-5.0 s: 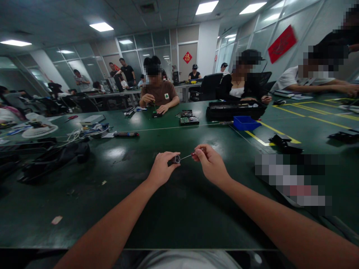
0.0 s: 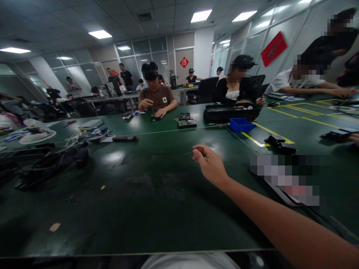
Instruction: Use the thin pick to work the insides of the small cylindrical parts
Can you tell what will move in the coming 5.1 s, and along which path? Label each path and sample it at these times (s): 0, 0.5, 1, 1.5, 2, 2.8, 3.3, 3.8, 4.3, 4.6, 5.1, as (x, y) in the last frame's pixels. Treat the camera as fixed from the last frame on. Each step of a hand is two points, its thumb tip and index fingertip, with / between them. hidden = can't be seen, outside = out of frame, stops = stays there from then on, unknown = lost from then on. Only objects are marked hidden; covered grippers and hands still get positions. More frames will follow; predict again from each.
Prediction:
thin metal pick with red handle: (191, 152) (191, 153) (190, 153) (191, 159) (189, 157) (186, 159) (188, 160) (188, 157) stops
small black cylindrical part with silver rim: hidden hidden hidden (152, 154) (171, 163) stops
right hand: (195, 151)/(192, 148) (195, 151)/(192, 149) (192, 154)/(190, 150) (188, 157)/(191, 160) (194, 153)/(192, 152) (188, 158)/(193, 162) (192, 155)/(188, 157) (193, 154)/(191, 153) (197, 148)/(195, 151) (192, 154)/(190, 155) (193, 153)/(191, 154)

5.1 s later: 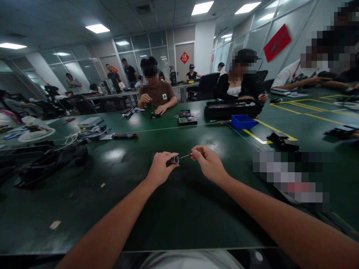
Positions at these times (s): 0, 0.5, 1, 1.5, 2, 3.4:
small black cylindrical part with silver rim: (173, 160) (174, 160) (174, 161) (174, 162) (174, 161) (167, 163)
left hand: (177, 165)/(179, 155) (177, 165)/(178, 155) (178, 166)/(179, 156) (179, 167)/(179, 157) (178, 166)/(178, 156) (173, 163)/(173, 164)

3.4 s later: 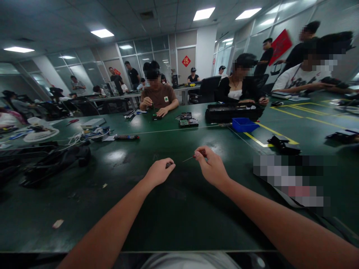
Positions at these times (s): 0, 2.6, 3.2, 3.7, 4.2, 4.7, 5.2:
small black cylindrical part with silver rim: hidden hidden hidden (85, 155) (167, 156) (173, 166) (173, 165)

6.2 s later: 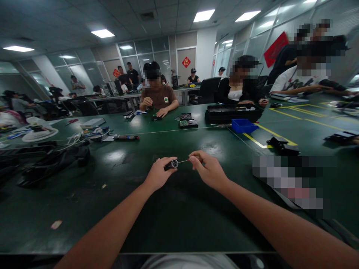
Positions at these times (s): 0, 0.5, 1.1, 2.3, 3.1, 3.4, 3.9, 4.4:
left hand: (175, 169)/(178, 159) (175, 170)/(177, 159) (176, 168)/(178, 158) (176, 170)/(178, 158) (176, 168)/(176, 158) (173, 163)/(173, 152) (178, 166)/(179, 164) (177, 166)/(178, 166)
right hand: (191, 157)/(189, 159) (194, 156)/(189, 160) (199, 148)/(197, 153) (198, 152)/(195, 153) stops

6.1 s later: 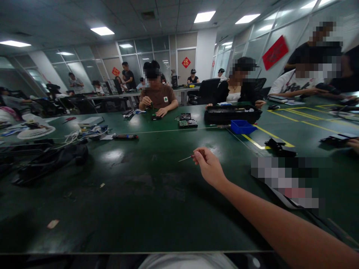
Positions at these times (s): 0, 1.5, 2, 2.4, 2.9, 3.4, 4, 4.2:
thin metal pick with red handle: (189, 158) (190, 157) (190, 157) (188, 161) (189, 168) (191, 162) (192, 158) (191, 158)
small black cylindrical part with silver rim: hidden hidden hidden (46, 168) (152, 155) (177, 165) stops
right hand: (196, 152)/(193, 154) (196, 152)/(193, 154) (195, 152)/(193, 154) (192, 154)/(190, 157) (188, 159)/(190, 164) (196, 152)/(193, 156) (198, 151)/(195, 152) (199, 151)/(195, 152)

